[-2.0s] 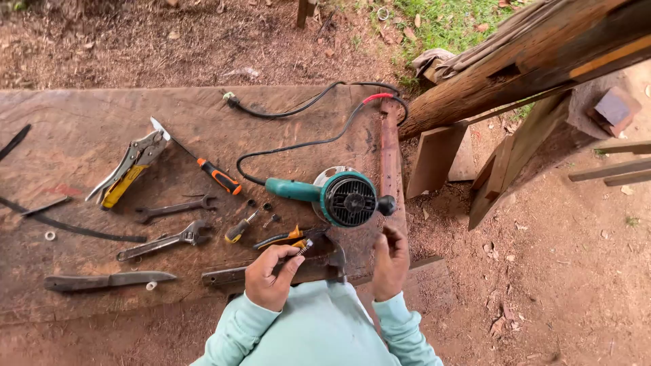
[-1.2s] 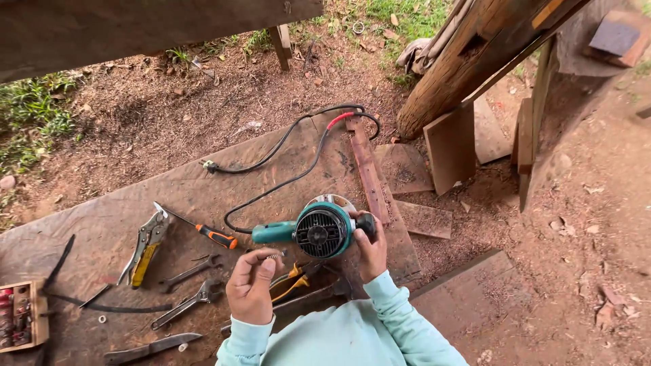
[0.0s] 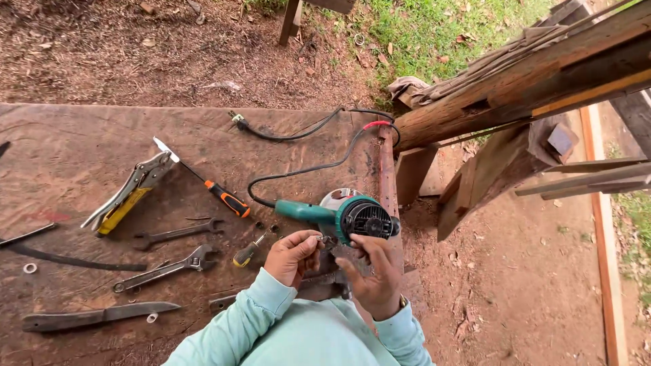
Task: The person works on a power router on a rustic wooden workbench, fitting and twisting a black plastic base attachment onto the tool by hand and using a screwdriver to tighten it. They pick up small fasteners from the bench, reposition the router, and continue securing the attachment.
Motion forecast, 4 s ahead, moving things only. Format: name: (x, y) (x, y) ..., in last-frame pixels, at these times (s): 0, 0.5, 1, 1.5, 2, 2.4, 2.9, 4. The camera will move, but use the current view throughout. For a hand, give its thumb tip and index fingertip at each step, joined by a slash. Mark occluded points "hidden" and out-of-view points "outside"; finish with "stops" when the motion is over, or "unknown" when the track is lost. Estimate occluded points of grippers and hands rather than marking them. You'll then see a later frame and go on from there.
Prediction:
teal corded power router: (351, 217) (351, 217) (351, 217) (338, 220) (332, 215) stops
small carbon brush with spring: (324, 239) (333, 244) (325, 232) (333, 229) (339, 224) (339, 225) (342, 226) (345, 226)
left hand: (310, 240)/(318, 236) (322, 250)/(323, 239) (320, 237)/(316, 229) (325, 235)/(321, 226) (333, 232)/(329, 224) (331, 235)/(330, 226) (335, 240)/(332, 228) (337, 240)/(335, 228)
right hand: (340, 259)/(355, 235) (338, 251)/(338, 239) (342, 253)/(369, 229) (352, 241)/(368, 209) (345, 238)/(362, 205) (344, 238)/(365, 206) stops

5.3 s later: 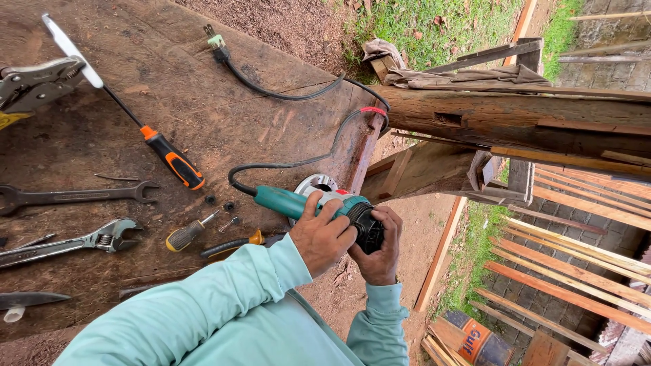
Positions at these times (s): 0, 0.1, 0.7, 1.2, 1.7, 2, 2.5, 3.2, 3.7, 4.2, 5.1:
teal corded power router: (334, 210) (334, 210) (336, 210) (334, 209) (333, 210) (334, 209) (337, 207) (363, 202) (336, 209) (332, 209) (358, 204)
small carbon brush with spring: hidden hidden hidden hidden hidden hidden (324, 189) (415, 218) (362, 254) (370, 257) (403, 238)
left hand: (345, 240)/(348, 232) (346, 240)/(347, 231) (347, 238)/(347, 230) (349, 235)/(348, 228) (346, 236)/(346, 229) (346, 237)/(345, 227) (325, 196)/(324, 182) (402, 223)/(424, 204) (344, 263)/(366, 245) (354, 266)/(368, 252) (391, 245)/(401, 236)
right hand: (343, 240)/(374, 213) (345, 239)/(374, 212) (347, 239)/(374, 212) (345, 236)/(373, 210) (344, 236)/(372, 210) (344, 237)/(373, 210) (347, 229)/(380, 201) (362, 243)/(372, 212) (364, 243)/(375, 213) (356, 243)/(375, 214) (356, 240)/(375, 213)

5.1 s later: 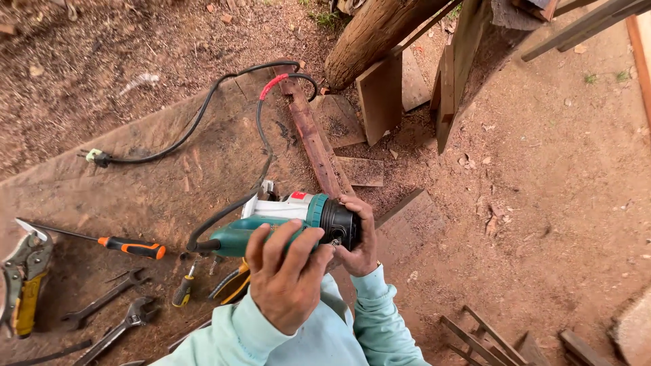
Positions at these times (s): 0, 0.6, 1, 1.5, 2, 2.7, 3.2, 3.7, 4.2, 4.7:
left hand: (323, 257)/(327, 244) (326, 250)/(328, 242) (322, 250)/(320, 243) (323, 253)/(321, 244) (329, 259)/(327, 236) (323, 262)/(329, 240) (324, 258)/(330, 231) (318, 253)/(316, 233) (321, 254)/(317, 237) (321, 261)/(319, 239)
right hand: (331, 245)/(348, 204) (320, 250)/(337, 225) (319, 250)/(336, 229) (319, 250)/(336, 229) (320, 248)/(334, 228) (322, 245)/(335, 231) (321, 244)/(334, 229) (320, 251)/(332, 230) (330, 245)/(337, 224) (333, 244)/(336, 221)

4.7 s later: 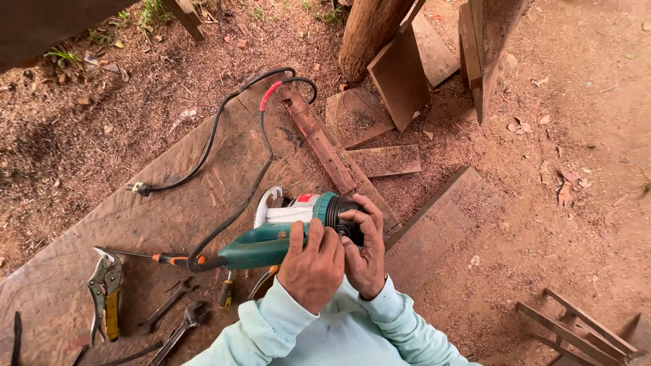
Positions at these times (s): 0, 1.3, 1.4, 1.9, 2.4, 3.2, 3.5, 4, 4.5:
right hand: (345, 239)/(344, 217) (349, 248)/(346, 221) (347, 247)/(346, 220) (346, 243)/(346, 220) (345, 242)/(347, 218) (345, 246)/(348, 218) (346, 248)/(348, 218) (340, 246)/(345, 231) (344, 242)/(346, 233)

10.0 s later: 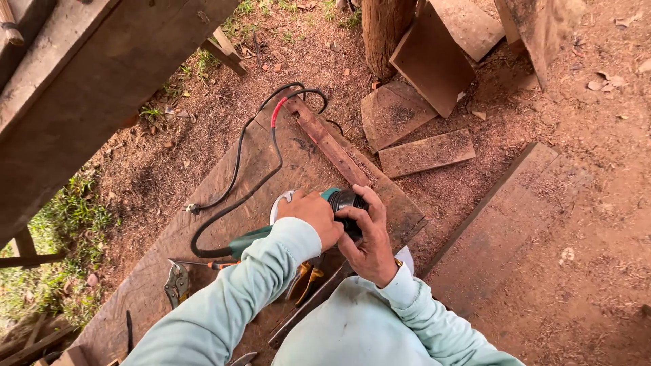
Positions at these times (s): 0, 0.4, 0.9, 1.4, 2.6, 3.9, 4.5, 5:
teal corded power router: (305, 220) (306, 218) (304, 222) (297, 222) (295, 218) (310, 230) (299, 236) (294, 239)
left hand: (337, 228)/(327, 225) (340, 228)/(330, 224) (334, 235)/(328, 226) (332, 242)/(326, 228) (329, 235)/(325, 221) (276, 272)/(273, 265) (276, 290)/(275, 278) (329, 252)/(333, 237)
right hand: (339, 233)/(341, 213) (341, 235)/(342, 213) (339, 235)/(340, 216) (339, 235)/(340, 216) (340, 232)/(337, 212) (347, 231)/(344, 218) (342, 248)/(339, 220) (332, 253)/(336, 221)

